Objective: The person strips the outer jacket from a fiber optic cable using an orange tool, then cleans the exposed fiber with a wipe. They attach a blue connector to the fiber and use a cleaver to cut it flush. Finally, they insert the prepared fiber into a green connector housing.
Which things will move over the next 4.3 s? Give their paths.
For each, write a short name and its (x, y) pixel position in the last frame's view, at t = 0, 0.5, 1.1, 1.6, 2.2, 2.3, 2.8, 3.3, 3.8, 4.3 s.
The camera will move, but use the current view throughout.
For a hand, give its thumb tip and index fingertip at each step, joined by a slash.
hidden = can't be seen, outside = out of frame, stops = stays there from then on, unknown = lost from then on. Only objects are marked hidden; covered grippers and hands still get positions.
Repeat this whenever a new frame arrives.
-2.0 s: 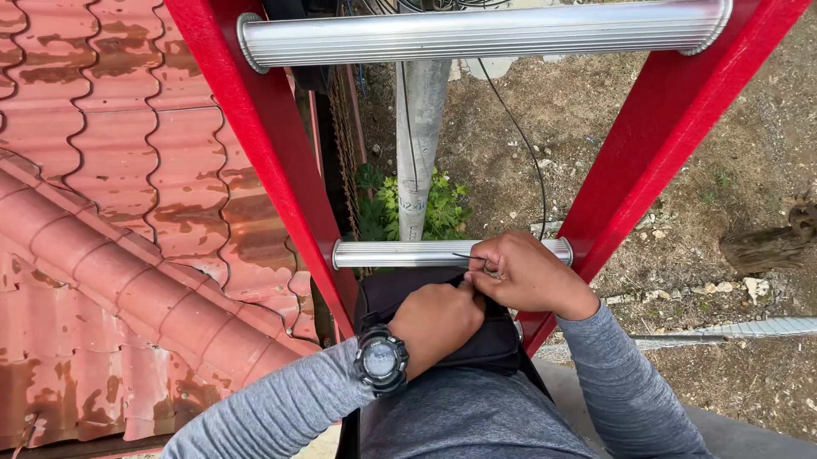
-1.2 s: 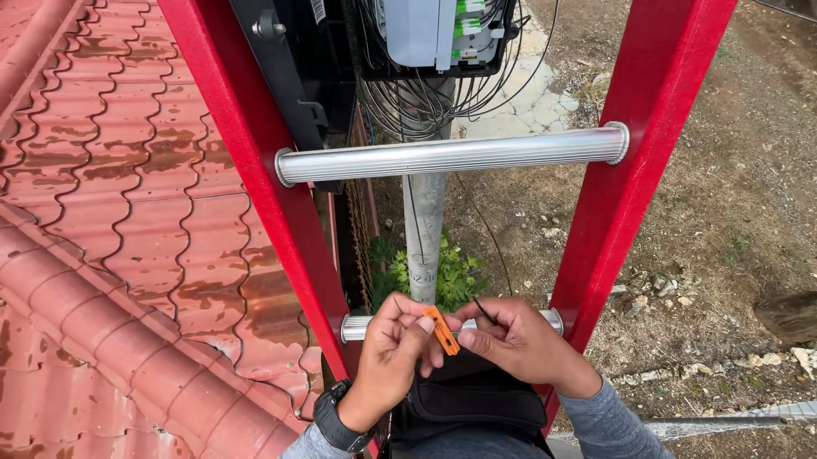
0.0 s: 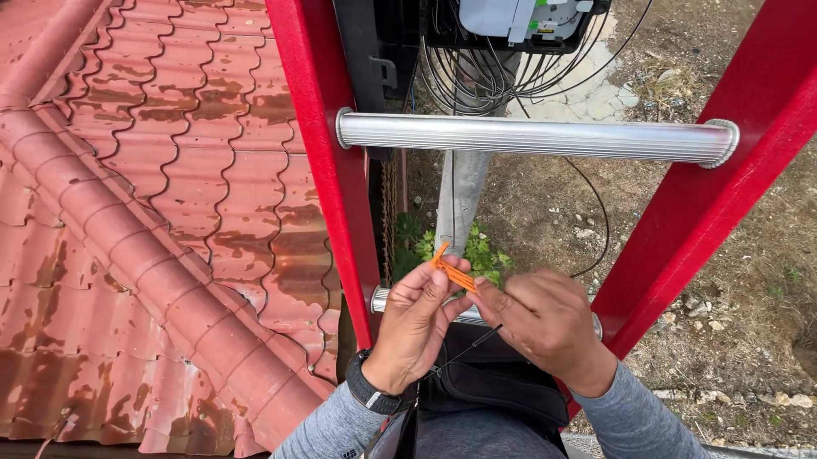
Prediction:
black fiber optic cable: (485, 337) (479, 306) (455, 303) (452, 301) (450, 297) (451, 296) (450, 293) (449, 291) (452, 282) (451, 281)
orange stripping tool: (454, 272) (423, 269) (413, 261) (417, 263) (417, 263) (417, 263) (423, 267) (424, 266) stops
left hand: (438, 275)/(454, 264) (400, 265)/(420, 243) (393, 258)/(413, 233) (398, 260)/(418, 236) (398, 259)/(418, 236) (398, 260)/(418, 237) (404, 264)/(423, 239) (404, 262)/(423, 240) (427, 272)/(428, 232) (394, 249)/(427, 238)
right hand: (475, 305)/(480, 284) (478, 322)/(460, 293) (471, 321)/(472, 322) (464, 315)/(466, 316) (465, 311)/(464, 313) (463, 309)/(463, 310) (459, 304)/(458, 302) (456, 301)/(456, 300) (460, 291)/(463, 296) (457, 289)/(460, 294)

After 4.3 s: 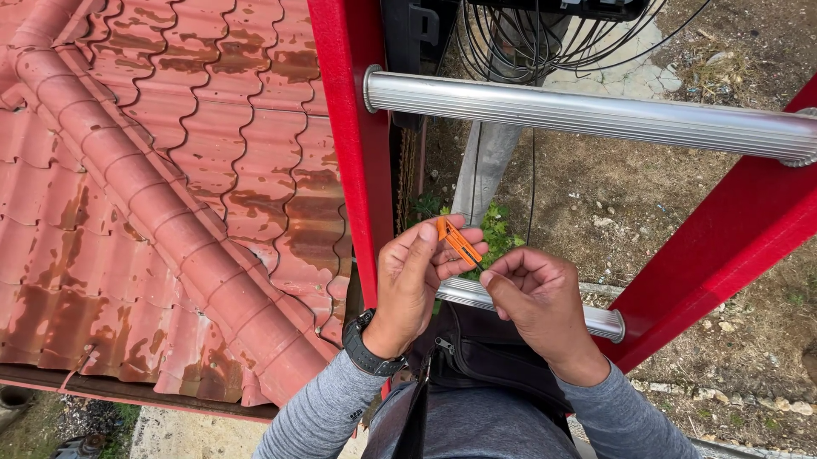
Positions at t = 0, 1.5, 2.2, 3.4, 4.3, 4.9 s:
black fiber optic cable: (480, 266) (523, 293) (578, 350) (614, 292) (613, 286) (605, 287)
orange stripping tool: (458, 242) (433, 251) hidden hidden hidden hidden
left hand: (426, 228)/(461, 219) (469, 240)/(476, 246) (506, 363)/(491, 355) (476, 399)/(476, 392) (526, 406)/(529, 384) (474, 373)/(503, 339)
right hand: (486, 275)/(489, 280) (532, 307)/(538, 309) (540, 396)/(560, 351) (551, 346)/(564, 339) stops

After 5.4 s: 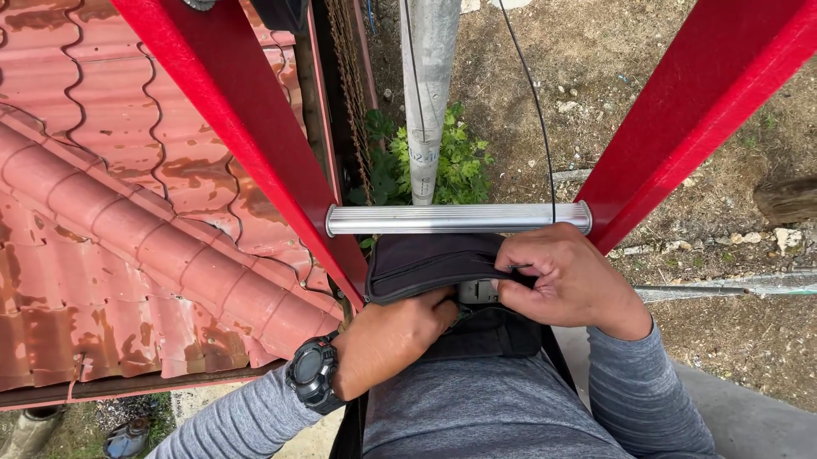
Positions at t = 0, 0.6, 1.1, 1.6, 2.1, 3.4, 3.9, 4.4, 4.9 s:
black fiber optic cable: (554, 210) (542, 259) (532, 242) (515, 183) (517, 190) (516, 234) (544, 185) (501, 294) (529, 173)
small clear plastic packet: hidden (466, 286) (451, 240) (450, 233) (440, 244) (447, 245) (443, 239) (424, 202) (434, 217)
green connector housing: hidden hidden hidden hidden hidden hidden hidden (435, 254) (416, 247)
left hand: (435, 322)/(446, 312) (455, 284)/(448, 274) (437, 236)/(419, 188) (437, 238)/(438, 228) (433, 241)/(421, 242) (422, 236)/(437, 217) (417, 233)/(424, 218) (400, 208)/(411, 202) (413, 214)/(417, 210)
right hand: (501, 287)/(511, 276) (487, 292)/(473, 257) (475, 250)/(471, 216) (446, 244)/(463, 244) (445, 240)/(444, 223) (465, 233)/(463, 223) (461, 249)/(459, 229) (458, 267)/(459, 253) (461, 234)/(454, 224)

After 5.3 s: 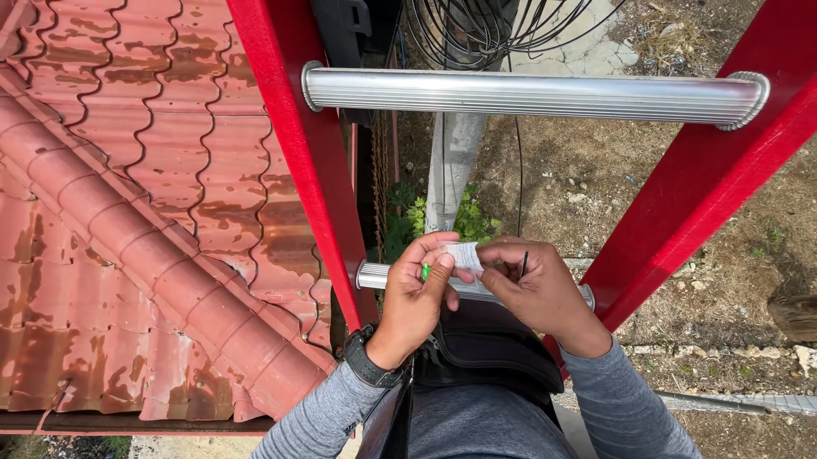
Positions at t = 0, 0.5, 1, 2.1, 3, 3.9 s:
black fiber optic cable: (525, 264) (519, 231) (534, 268) (485, 251) (535, 230) (541, 233)
small clear plastic packet: (462, 258) (465, 250) (415, 270) (428, 292) (384, 285) (389, 283)
small blue connector boot: hidden hidden (469, 258) (440, 254) (432, 277) (437, 277)
left hand: (449, 254)/(457, 237) (448, 253)/(456, 244) (408, 238)/(418, 245) (436, 258)/(444, 247) (429, 285)/(426, 271) (434, 287)/(431, 272)
right hand: (482, 273)/(471, 267) (468, 272)/(469, 259) (478, 261)/(473, 257) (481, 267)/(461, 238) (448, 286)/(439, 279) (448, 284)/(438, 279)

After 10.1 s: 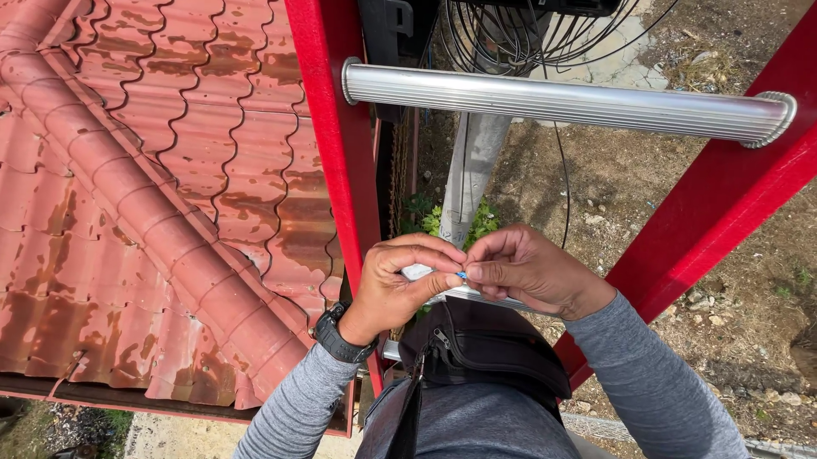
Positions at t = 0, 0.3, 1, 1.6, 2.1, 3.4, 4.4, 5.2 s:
black fiber optic cable: (564, 237) (564, 242) (574, 247) (580, 251) (577, 248) (561, 256) (504, 285) (569, 252)
small clear plastic packet: (416, 272) (415, 267) (419, 268) (419, 260) (407, 261) hidden hidden (423, 313)
small blue connector boot: (462, 274) (460, 266) (461, 265) (454, 246) (452, 249) (473, 275) (489, 282) (464, 250)
blue plastic clip tool: hidden hidden hidden hidden hidden hidden (476, 325) (455, 291)
left hand: (456, 279)/(457, 268) (460, 275)/(459, 263) (460, 272)/(459, 260) (453, 247)/(449, 239) (430, 242)/(434, 237) (458, 375)/(449, 368) (457, 334)/(461, 325) (450, 298)/(463, 281)
right hand: (475, 270)/(470, 277) (465, 271)/(459, 270) (467, 269)/(464, 270) (466, 258)/(465, 251) (467, 265)/(463, 258) (481, 299)/(494, 294) (496, 310)/(508, 307) (478, 277)/(460, 244)

